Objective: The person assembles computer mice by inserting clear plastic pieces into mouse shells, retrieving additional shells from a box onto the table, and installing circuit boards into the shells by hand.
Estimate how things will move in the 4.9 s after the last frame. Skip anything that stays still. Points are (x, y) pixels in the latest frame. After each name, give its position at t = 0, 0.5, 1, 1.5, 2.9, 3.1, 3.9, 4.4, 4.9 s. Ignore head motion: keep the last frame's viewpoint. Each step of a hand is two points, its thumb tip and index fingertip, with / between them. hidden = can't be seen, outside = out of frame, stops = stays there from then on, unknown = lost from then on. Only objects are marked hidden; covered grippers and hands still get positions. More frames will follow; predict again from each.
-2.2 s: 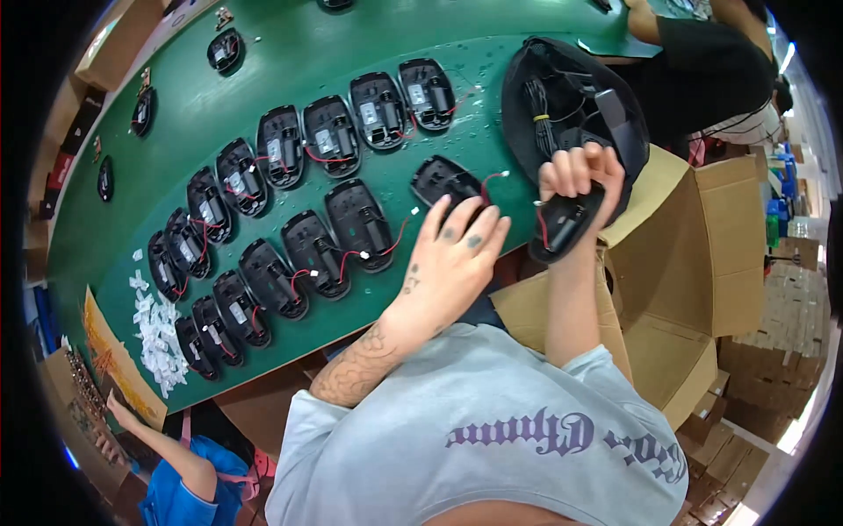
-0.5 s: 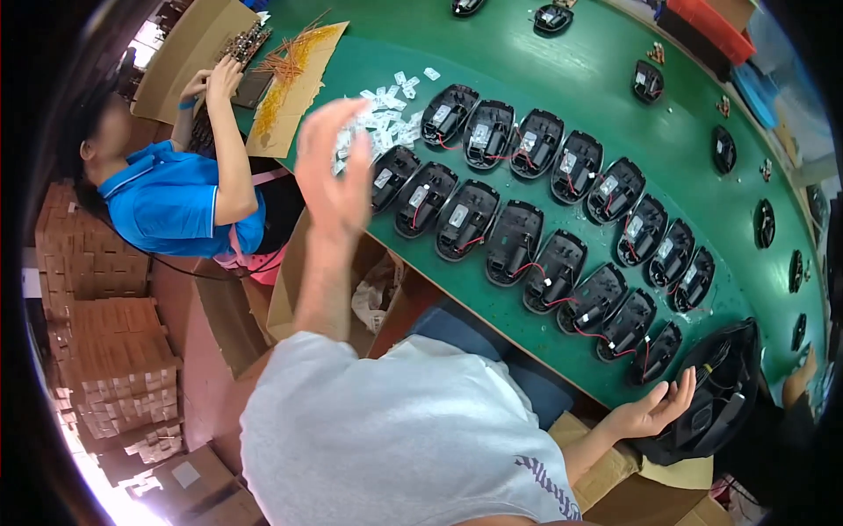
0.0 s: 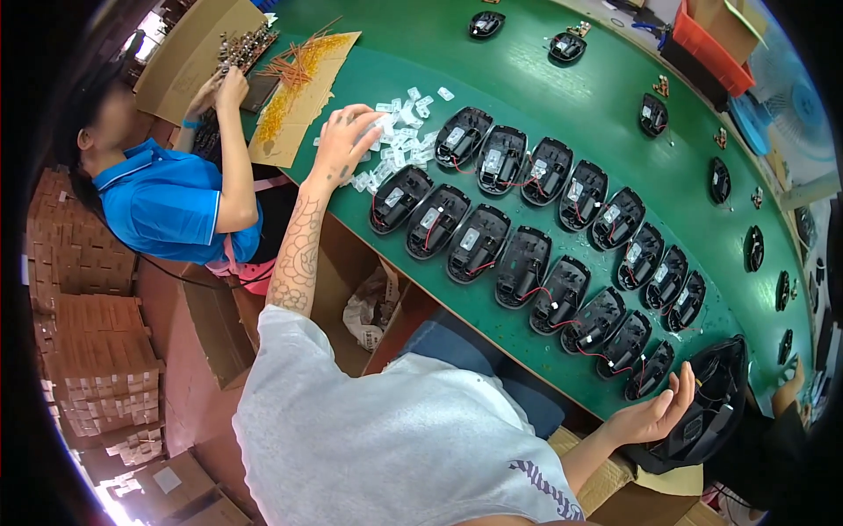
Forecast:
handful of clear plastic pieces: (373, 129) (338, 85) (481, 285) (533, 393) hidden hidden hidden hidden (481, 355)
clear plastic piece: hidden hidden hidden hidden (542, 419) (542, 422) (518, 264) stops
left hand: (378, 134)/(379, 113) (341, 66)/(354, 67) (501, 246)/(499, 270) (561, 351)/(565, 386) (495, 384)/(505, 379) (489, 386)/(492, 374) (530, 401)/(525, 401) (505, 416)/(513, 419) (497, 319)/(530, 330)
right hand: (668, 395)/(686, 370) (668, 400)/(676, 378) (612, 370)/(621, 344) (553, 379)/(563, 353) (546, 421)/(547, 415) (546, 427)/(553, 421) (533, 268)/(527, 258) (537, 280)/(523, 264) (527, 294)/(522, 276)

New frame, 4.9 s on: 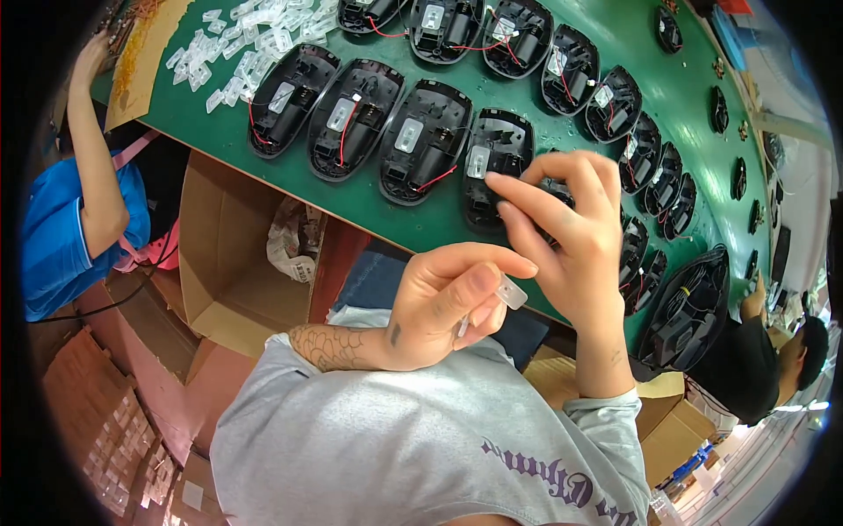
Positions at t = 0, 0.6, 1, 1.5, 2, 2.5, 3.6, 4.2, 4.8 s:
handful of clear plastic pieces: (465, 322) (463, 307) hidden hidden hidden hidden hidden (533, 306) (514, 322)
clear plastic piece: (510, 292) (512, 265) (551, 294) (568, 288) (538, 203) (533, 191) stops
clear plastic piece: hidden hidden hidden hidden hidden hidden (588, 338) (616, 247) (576, 224)
left hand: (482, 267)/(528, 271) (481, 253)/(522, 229) (522, 304)/(549, 290) (516, 304)/(547, 305) (505, 279)/(526, 254) (504, 277)/(529, 254) (573, 316)/(581, 319) (569, 314)/(579, 281) (545, 332)/(560, 304)
right hand: (506, 209)/(499, 186) (528, 219)/(525, 192) (545, 296)/(541, 261) (579, 289)/(569, 267) (558, 202)/(550, 189) (556, 217)/(547, 201) (585, 347)/(589, 335) (619, 260)/(620, 253) (595, 241)/(593, 231)

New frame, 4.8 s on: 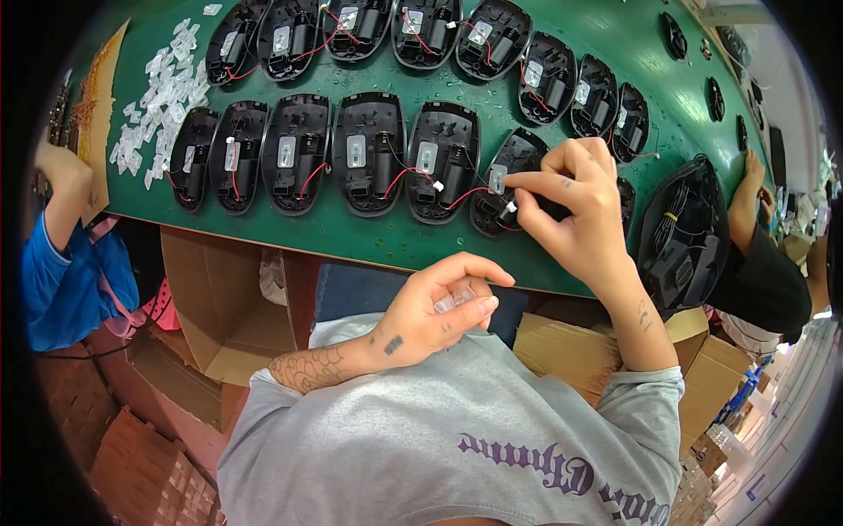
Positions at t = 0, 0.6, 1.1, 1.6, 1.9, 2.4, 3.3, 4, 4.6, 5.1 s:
handful of clear plastic pieces: (454, 300) (455, 315) (475, 303) (490, 308) (491, 306) (480, 307) (505, 311) (507, 320) (490, 322) (490, 326)
clear plastic piece: hidden hidden hidden (515, 282) (534, 280) (557, 193) stops
clear plastic piece: hidden hidden hidden hidden hidden hidden (522, 292) (585, 272) (602, 220) (599, 213)
left hand: (491, 304)/(505, 270) (470, 281)/(498, 287) (477, 255)/(531, 257) (511, 260)/(558, 255) (511, 260)/(551, 248) (504, 266)/(545, 254) (518, 245)/(569, 265) (544, 279)/(572, 283) (526, 288)/(557, 295) (524, 291)/(555, 298)
right hand: (528, 190)/(521, 179) (524, 195)/(509, 177) (524, 284)/(512, 268) (525, 290)/(526, 278) (551, 285)/(556, 275) (575, 191)/(573, 179) (544, 292)/(541, 280) (600, 274)/(600, 262) (618, 218)/(615, 207) (614, 233)/(608, 221)

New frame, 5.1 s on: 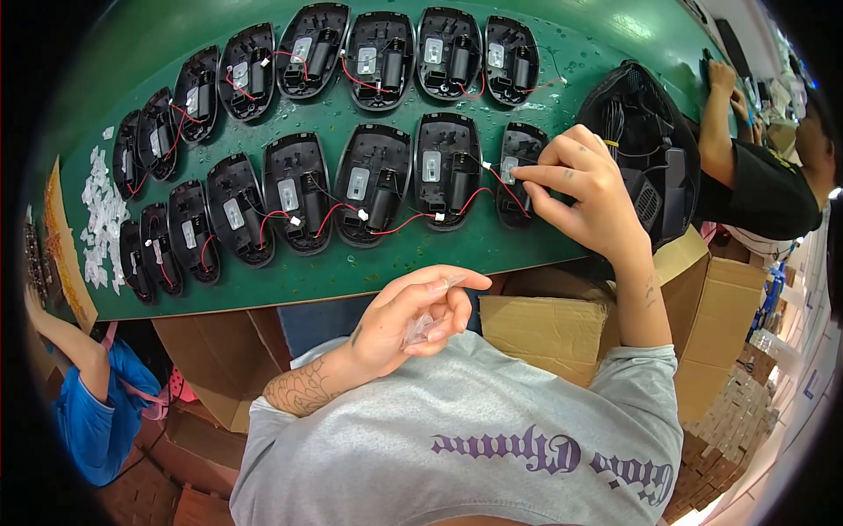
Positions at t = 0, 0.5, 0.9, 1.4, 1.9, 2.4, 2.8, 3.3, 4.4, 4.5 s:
handful of clear plastic pieces: (420, 329) (253, 275) (162, 233) (103, 199) stops
black mouse shell with clear insert: hidden outside outside outside outside outside (139, 107) (441, 188) (479, 150) (478, 148)
orange circuit board: hidden hidden hidden hidden hidden outside hidden (592, 176) (572, 167) (572, 171)
left hand: (441, 284)/(485, 280) (296, 334)/(360, 318) (80, 197)/(83, 191) (74, 156)/(71, 148) outside (193, 17)/(184, 2) (160, 151)/(138, 71) (446, 246)/(426, 114) (473, 183)/(475, 139) (473, 183)/(474, 143)
right hand: (538, 185)/(522, 174) (557, 174)/(543, 166) (582, 144)/(578, 132) (581, 106)/(574, 96) outside outside outside (582, 106)/(580, 102) (555, 90)/(559, 96) (552, 95)/(556, 100)

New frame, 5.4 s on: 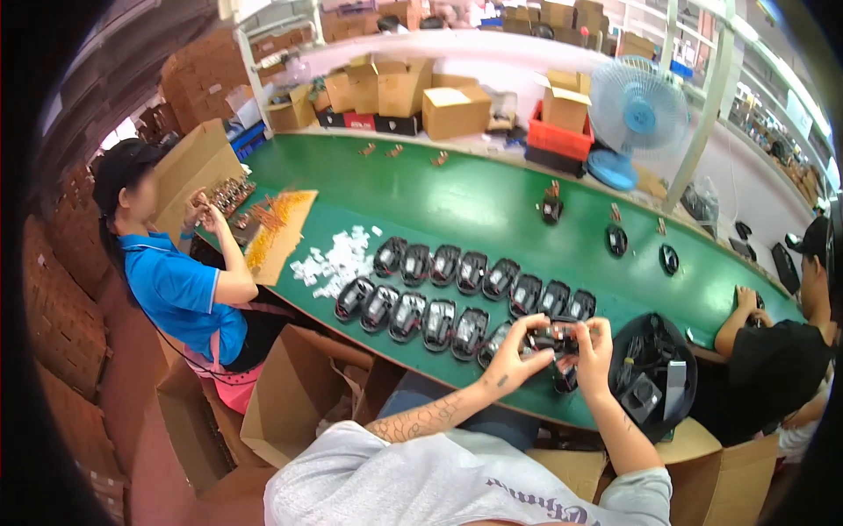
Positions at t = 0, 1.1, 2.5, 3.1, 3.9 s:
black mouse shell with clear insert: (552, 338) (548, 350) (547, 346) (552, 355) (557, 358)
orange circuit board: (562, 334) (554, 322) (550, 319) (555, 329) (558, 335)
left hand: (548, 354)/(547, 327) (537, 357)/(534, 320) (536, 351)/(537, 319) (543, 357)/(547, 343) (548, 360)/(552, 352)
right hand: (581, 325)/(584, 330) (566, 340)/(578, 335) (563, 355)/(562, 330) (562, 355)/(561, 342) (565, 358)/(564, 344)

